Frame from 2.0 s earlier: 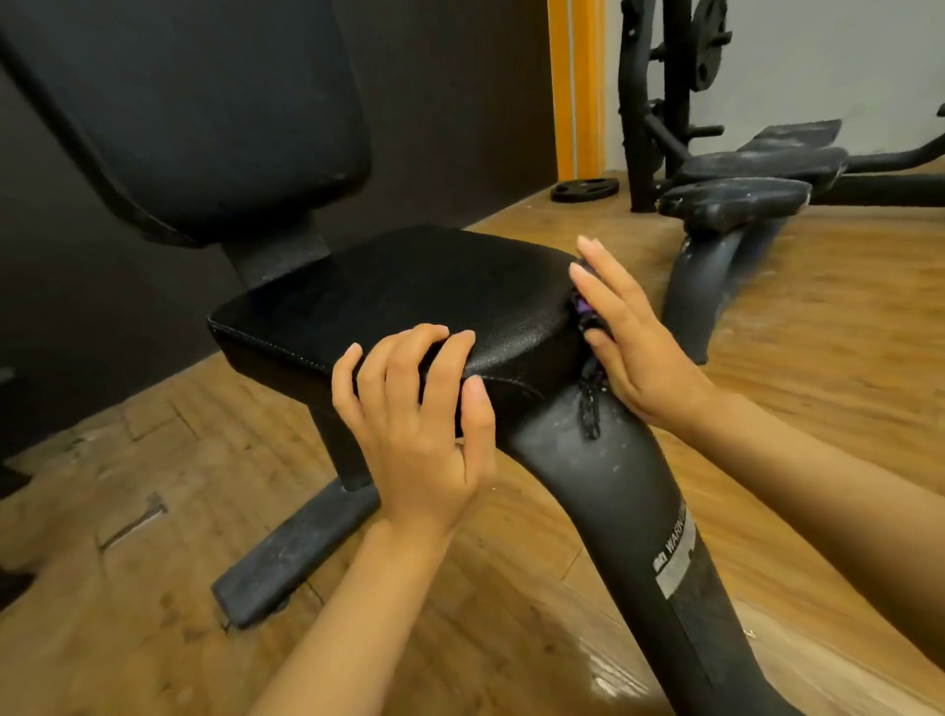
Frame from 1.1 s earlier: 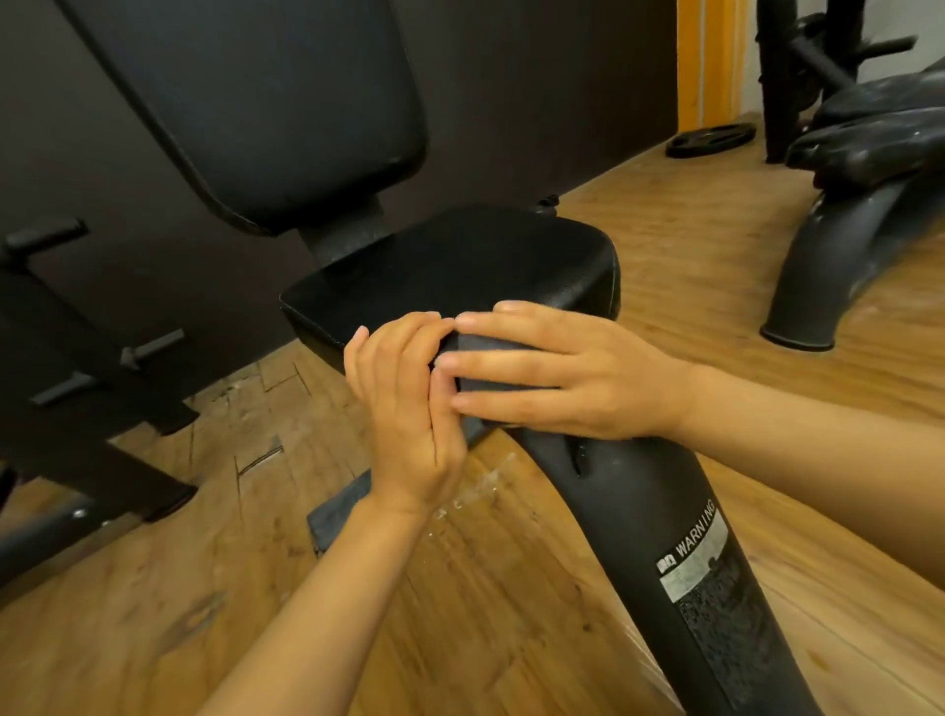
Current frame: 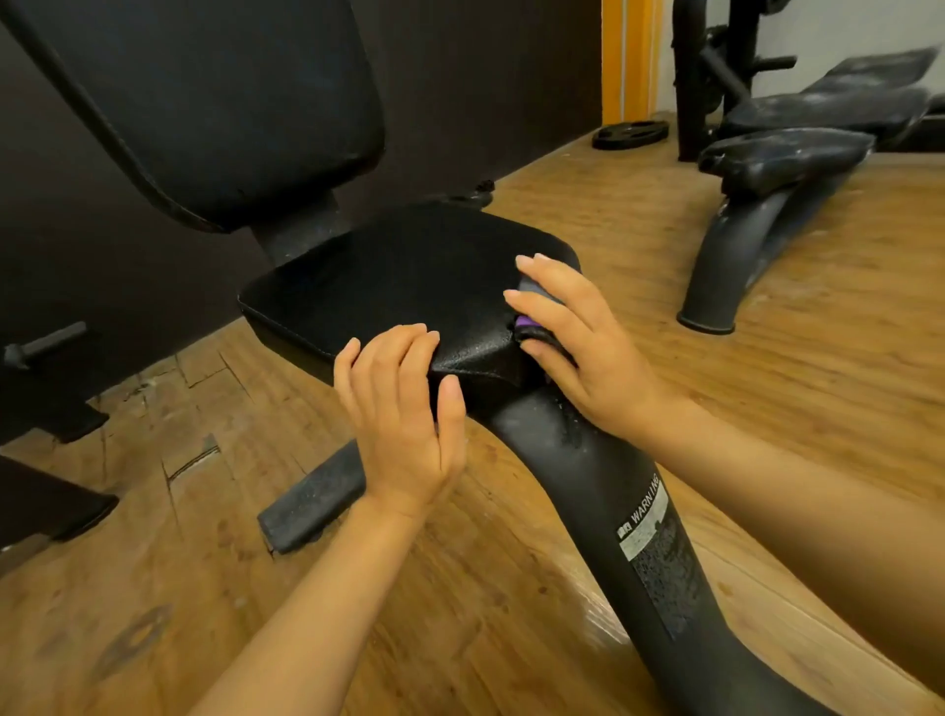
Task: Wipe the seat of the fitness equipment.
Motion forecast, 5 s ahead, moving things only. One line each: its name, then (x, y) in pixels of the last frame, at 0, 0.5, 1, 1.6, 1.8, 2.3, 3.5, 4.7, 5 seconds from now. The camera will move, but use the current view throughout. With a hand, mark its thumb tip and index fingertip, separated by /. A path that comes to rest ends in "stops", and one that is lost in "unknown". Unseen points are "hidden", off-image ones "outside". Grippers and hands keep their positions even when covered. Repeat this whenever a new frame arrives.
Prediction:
gray and purple cleaning pad with black loop: (537, 310) (544, 258) hidden hidden outside outside outside (573, 289) (562, 278)
left hand: (441, 369)/(430, 331) (446, 328)/(420, 301) unknown
right hand: (521, 329)/(509, 286) (513, 243)/(513, 262) unknown

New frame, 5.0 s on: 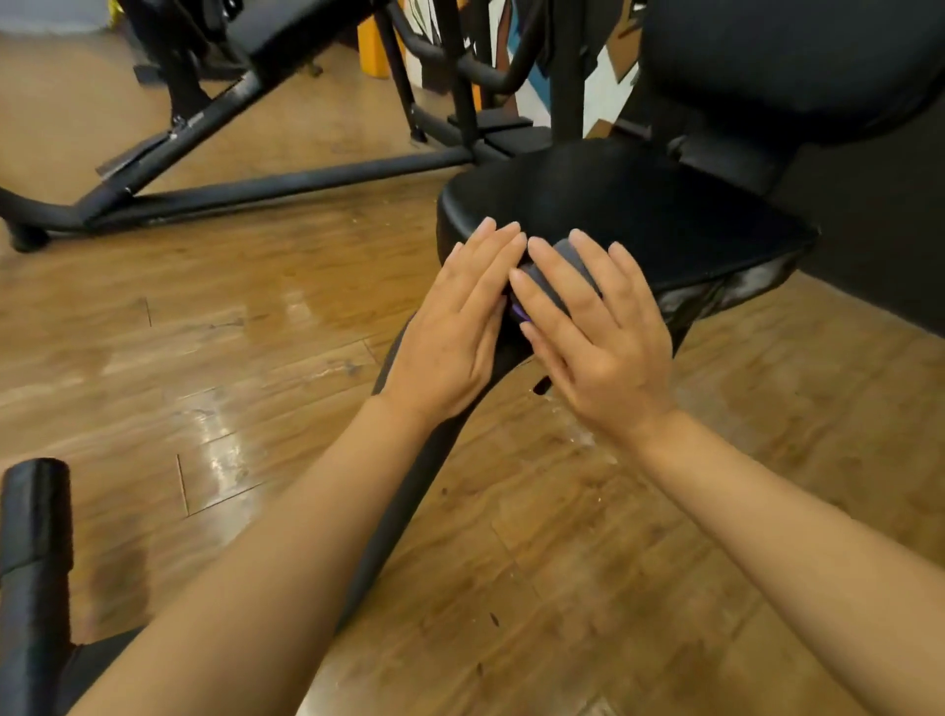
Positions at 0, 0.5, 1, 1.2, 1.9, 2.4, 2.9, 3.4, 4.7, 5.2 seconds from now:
gray and purple cleaning pad with black loop: (552, 281) (565, 297) (591, 310) (540, 293) (636, 303) (631, 289) (692, 289) (729, 287) (794, 250) (802, 245)
left hand: (496, 291)/(508, 238) (493, 291)/(509, 235) (494, 296)/(503, 235) (496, 294)/(504, 234) (549, 297)/(525, 238) (573, 316)/(586, 258) (607, 316)/(592, 259) (648, 302)/(635, 260) (704, 299)/(704, 241) (702, 296)/(699, 241)
right hand: (532, 308)/(530, 259) (533, 318)/(528, 282) (572, 324)/(561, 292) (531, 313)/(512, 281) (604, 313)/(610, 281) (592, 312)/(607, 273) (647, 308)/(665, 264) (705, 289)/(729, 252) (782, 251)/(807, 210) (785, 253)/(800, 213)

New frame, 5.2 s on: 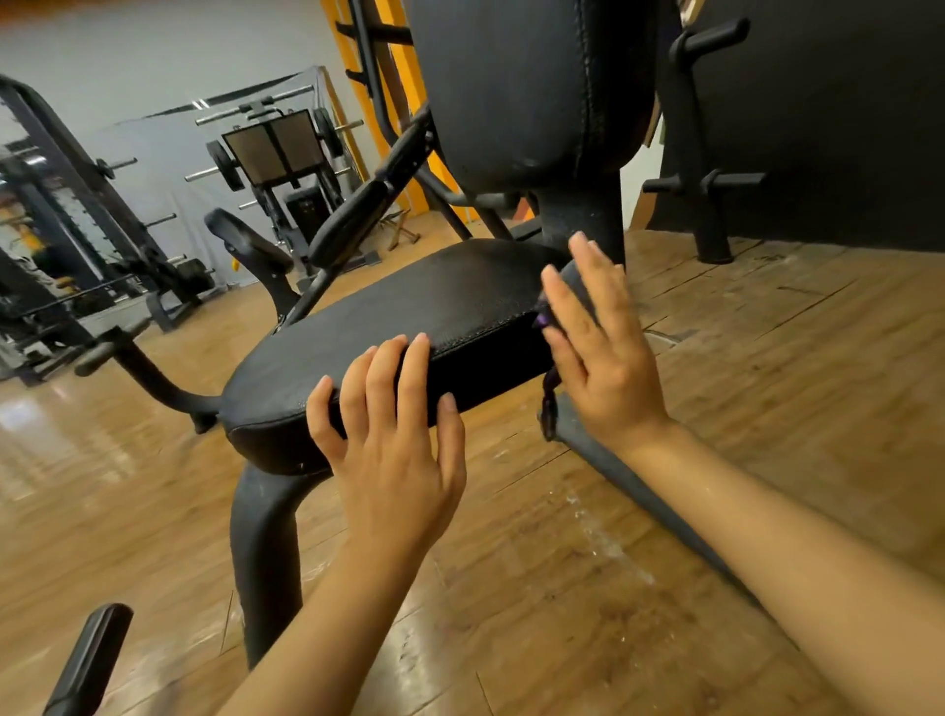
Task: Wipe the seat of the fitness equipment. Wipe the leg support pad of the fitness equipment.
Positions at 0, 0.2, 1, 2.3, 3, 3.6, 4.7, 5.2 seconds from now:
gray and purple cleaning pad with black loop: (569, 298) (596, 296) (528, 316) hidden hidden hidden hidden hidden
right hand: (547, 314)/(546, 267) (577, 288)/(583, 247) (510, 325)/(509, 275) unknown

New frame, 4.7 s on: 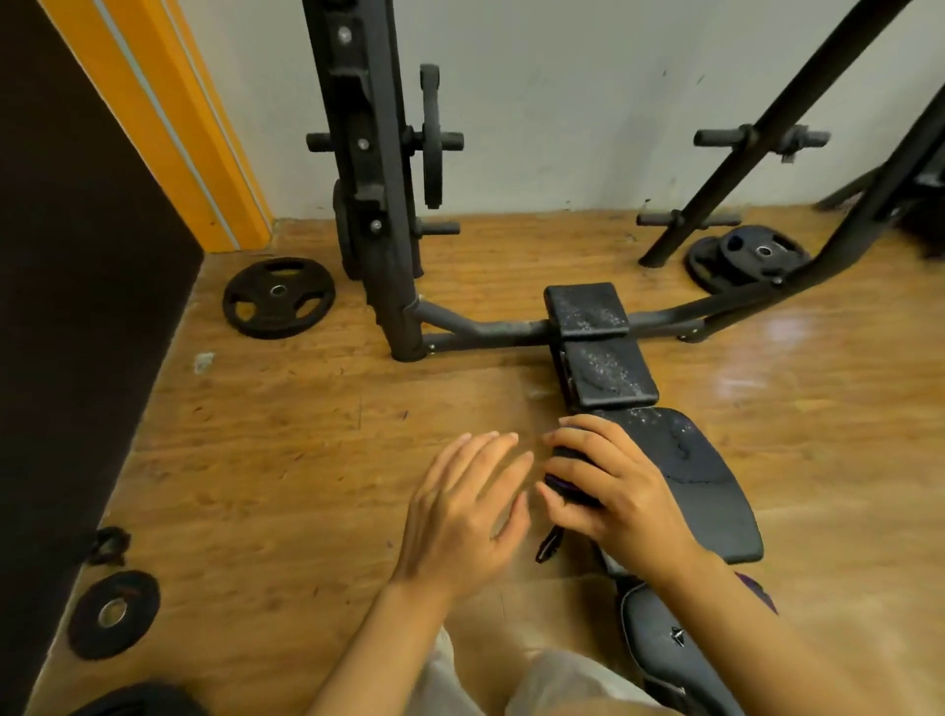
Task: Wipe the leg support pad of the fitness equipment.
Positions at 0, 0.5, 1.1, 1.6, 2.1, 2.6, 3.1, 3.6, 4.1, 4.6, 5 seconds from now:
gray and purple cleaning pad with black loop: (573, 472) (619, 328) (614, 245) (583, 262) (553, 286) (551, 291) (567, 288) (577, 287) (589, 286) (598, 286) (578, 289)
left hand: (516, 481)/(522, 449) (568, 323)/(576, 307) (573, 240)/(578, 233) (562, 259)/(564, 255) (545, 290)/(546, 284) (542, 296)/(543, 293) (545, 294)/(545, 291) (545, 295)/(546, 291) (548, 298)/(553, 292) stops
right hand: (539, 472)/(548, 460) (600, 316)/(604, 320) (607, 233)/(607, 238) (578, 255)/(579, 257) (550, 283)/(552, 280) (549, 297)/(549, 284) (566, 281)/(570, 285) (574, 279)/(575, 284) (586, 278)/(588, 282) (594, 282)/(599, 281) (575, 287)/(578, 284)

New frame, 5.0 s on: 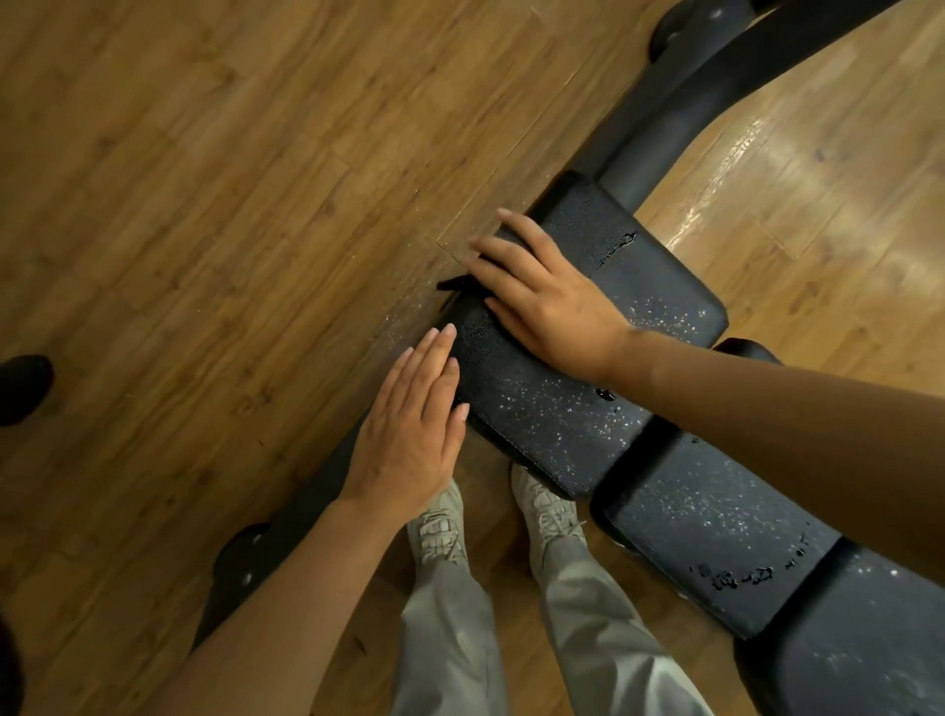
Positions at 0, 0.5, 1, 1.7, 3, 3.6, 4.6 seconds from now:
gray and purple cleaning pad with black loop: (499, 276) (625, 245) (611, 231) (647, 344) (577, 359) (551, 321) (473, 357)
left hand: (459, 396)/(448, 353) (489, 379)/(480, 321) (497, 377)/(483, 320) (497, 378)/(483, 318) (496, 380)/(484, 319) (455, 384)/(460, 328) (436, 380)/(437, 327)
right hand: (490, 283)/(481, 250) (616, 256)/(617, 211) (597, 243)/(598, 199) (625, 362)/(621, 323) (566, 386)/(549, 352) (541, 347)/(522, 315) (467, 371)/(484, 322)

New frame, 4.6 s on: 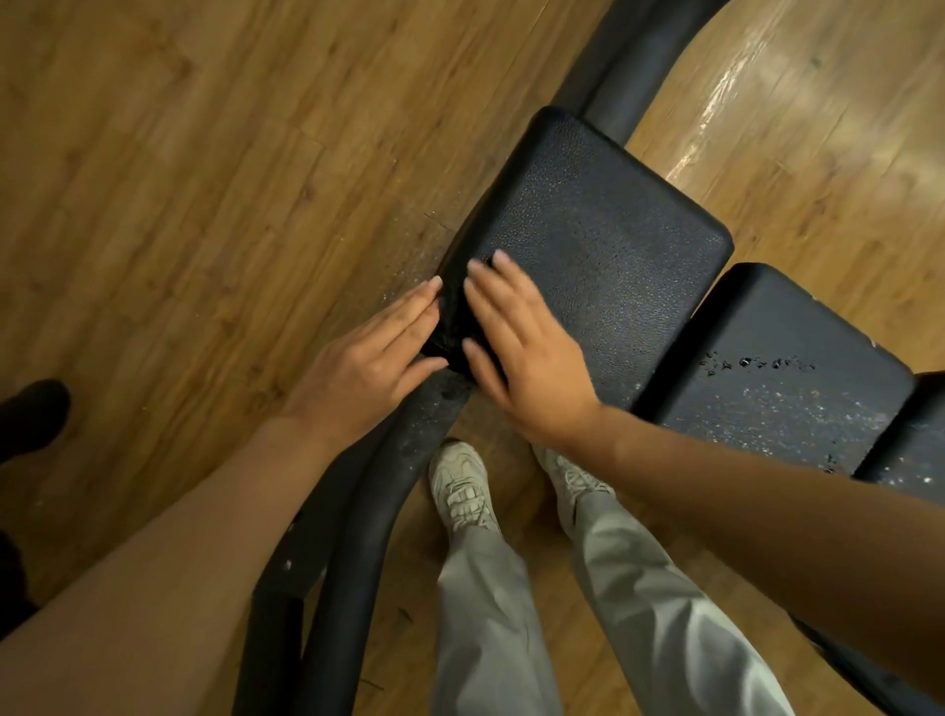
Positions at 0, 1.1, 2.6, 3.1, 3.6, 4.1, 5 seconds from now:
gray and purple cleaning pad with black loop: (472, 317) (512, 380) (583, 402) (668, 320) (743, 305) (663, 406) (702, 353)
left hand: (438, 347)/(432, 292) (454, 354)/(454, 305) (527, 379)/(490, 310) (566, 372)/(547, 305) (593, 365)/(575, 300) stops
right hand: (469, 333)/(479, 280) (492, 395)/(507, 338) (568, 423)/(558, 388) (648, 326)/(665, 286) (729, 310)/(732, 294) (640, 433)/(648, 388) (686, 368)/(705, 326)

